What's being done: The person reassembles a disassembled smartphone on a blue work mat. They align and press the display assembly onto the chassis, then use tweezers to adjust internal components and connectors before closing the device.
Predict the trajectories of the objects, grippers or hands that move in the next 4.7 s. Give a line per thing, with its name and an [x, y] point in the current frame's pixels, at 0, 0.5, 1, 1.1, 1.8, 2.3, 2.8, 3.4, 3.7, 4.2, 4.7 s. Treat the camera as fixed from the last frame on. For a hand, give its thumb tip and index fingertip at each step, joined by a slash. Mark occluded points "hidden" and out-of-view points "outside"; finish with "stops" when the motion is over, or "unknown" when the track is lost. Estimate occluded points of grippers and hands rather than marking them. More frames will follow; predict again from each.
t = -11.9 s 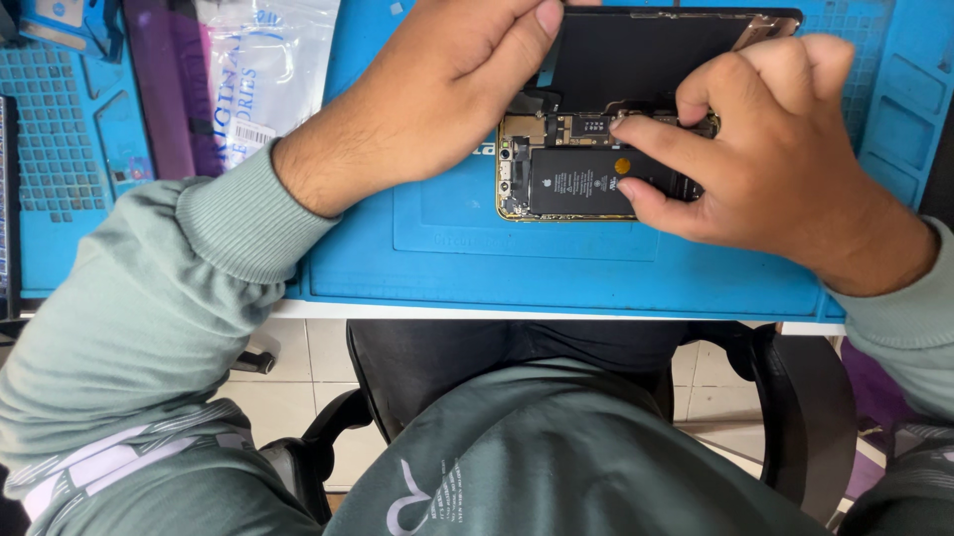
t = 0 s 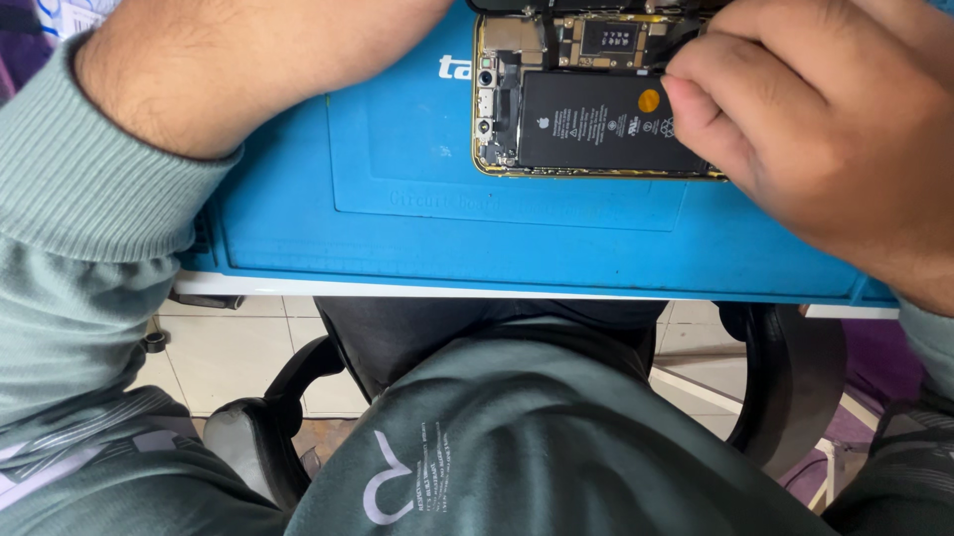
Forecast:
right hand: [709, 88]/[711, 77] [703, 85]/[701, 57] [671, 132]/[653, 85] [667, 136]/[646, 87] [666, 170]/[636, 124] [683, 184]/[634, 132] [694, 168]/[645, 134] [698, 158]/[662, 134] [697, 162]/[664, 135] [707, 161]/[656, 124] [704, 150]/[664, 118]

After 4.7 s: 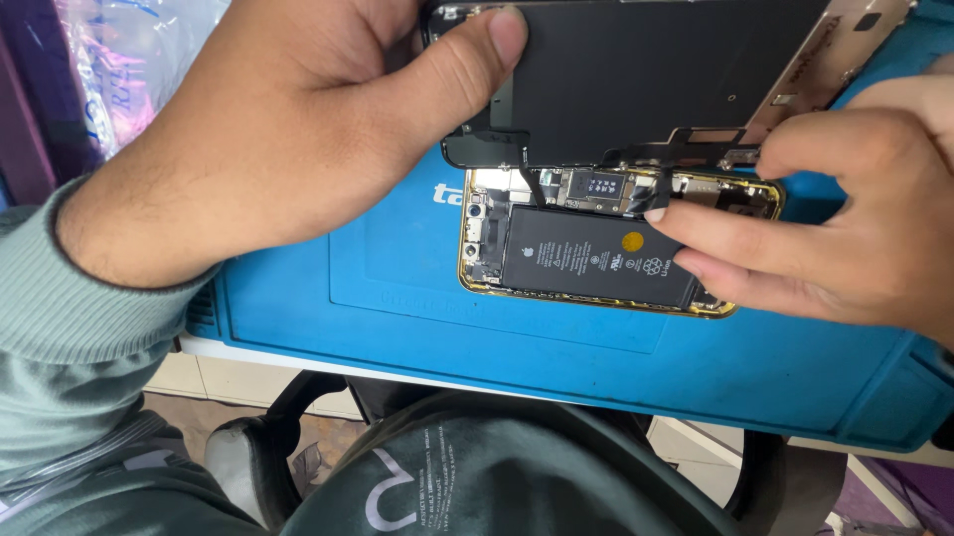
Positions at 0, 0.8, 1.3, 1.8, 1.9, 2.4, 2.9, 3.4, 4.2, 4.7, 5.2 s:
black smartphone display assembly: [653, 80] [657, 81] [662, 76] [663, 78] [663, 78] [664, 82] [663, 84] [663, 85] [660, 84] [653, 78] [670, 228]
left hand: [513, 39]/[480, 97] [520, 41]/[489, 80] [520, 33]/[523, 44] [529, 38]/[503, 63] [525, 40]/[500, 63] [530, 39]/[503, 68] [530, 41]/[504, 70] [524, 45]/[498, 76] [511, 55]/[490, 73] [514, 43]/[493, 58] [507, 261]/[572, 236]
right hand: [712, 253]/[672, 223] [702, 278]/[670, 220] [712, 256]/[684, 208] [703, 264]/[681, 210] [707, 263]/[686, 210] [715, 266]/[689, 213] [714, 264]/[691, 218] [713, 261]/[687, 214] [701, 258]/[673, 213] [719, 265]/[712, 193] [714, 276]/[756, 123]

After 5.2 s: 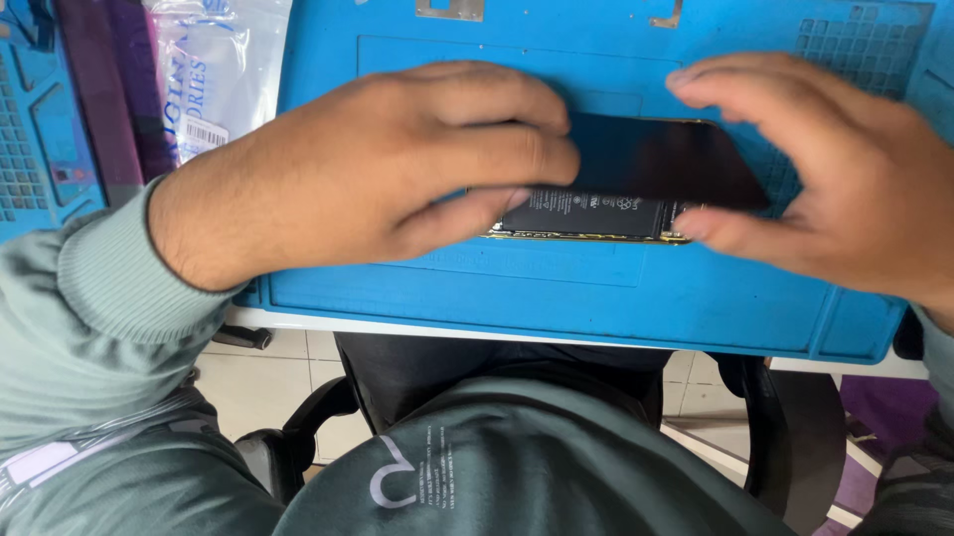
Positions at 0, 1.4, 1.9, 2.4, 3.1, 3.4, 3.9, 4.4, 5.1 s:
black smartphone display assembly: [626, 158] [593, 183] stops
left hand: [504, 207]/[552, 171] [511, 263]/[583, 94] [513, 262]/[584, 102] [513, 260]/[580, 106] [512, 260]/[570, 117] stops
right hand: [679, 225]/[688, 90] [659, 267]/[662, 124] stops

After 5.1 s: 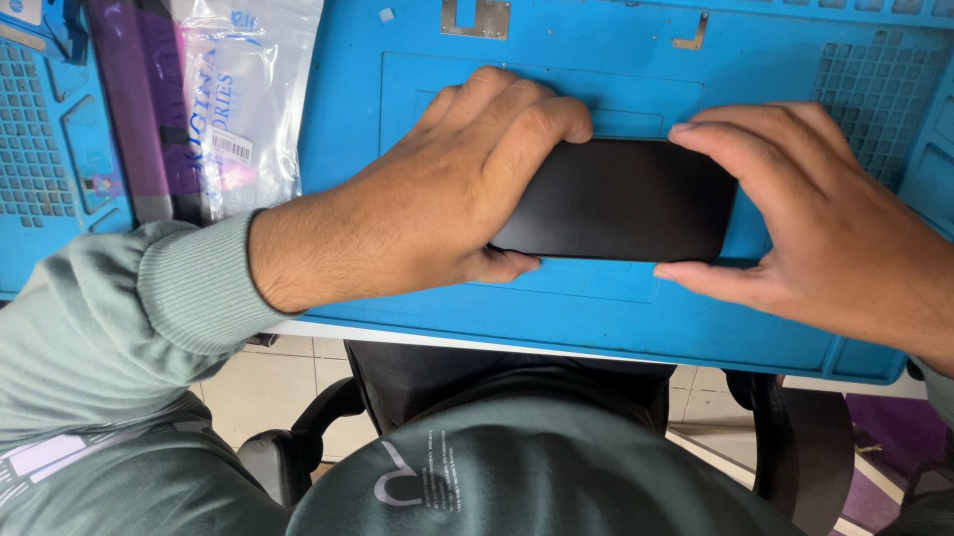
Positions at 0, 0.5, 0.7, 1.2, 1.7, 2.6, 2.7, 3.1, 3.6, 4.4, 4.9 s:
black smartphone display assembly: [611, 199] [610, 198] [609, 200] [610, 200] [610, 199] [611, 200] [611, 200] [613, 197] [656, 138] [657, 104] [657, 101]
left hand: [526, 270]/[588, 134] [525, 271]/[584, 135] [525, 270]/[585, 138] [526, 270]/[581, 139] [523, 268]/[577, 139] [522, 268]/[586, 130] [523, 268]/[587, 129] [527, 268]/[581, 130] [537, 154]/[558, 84] [538, 74]/[575, 90] [533, 73]/[583, 74]

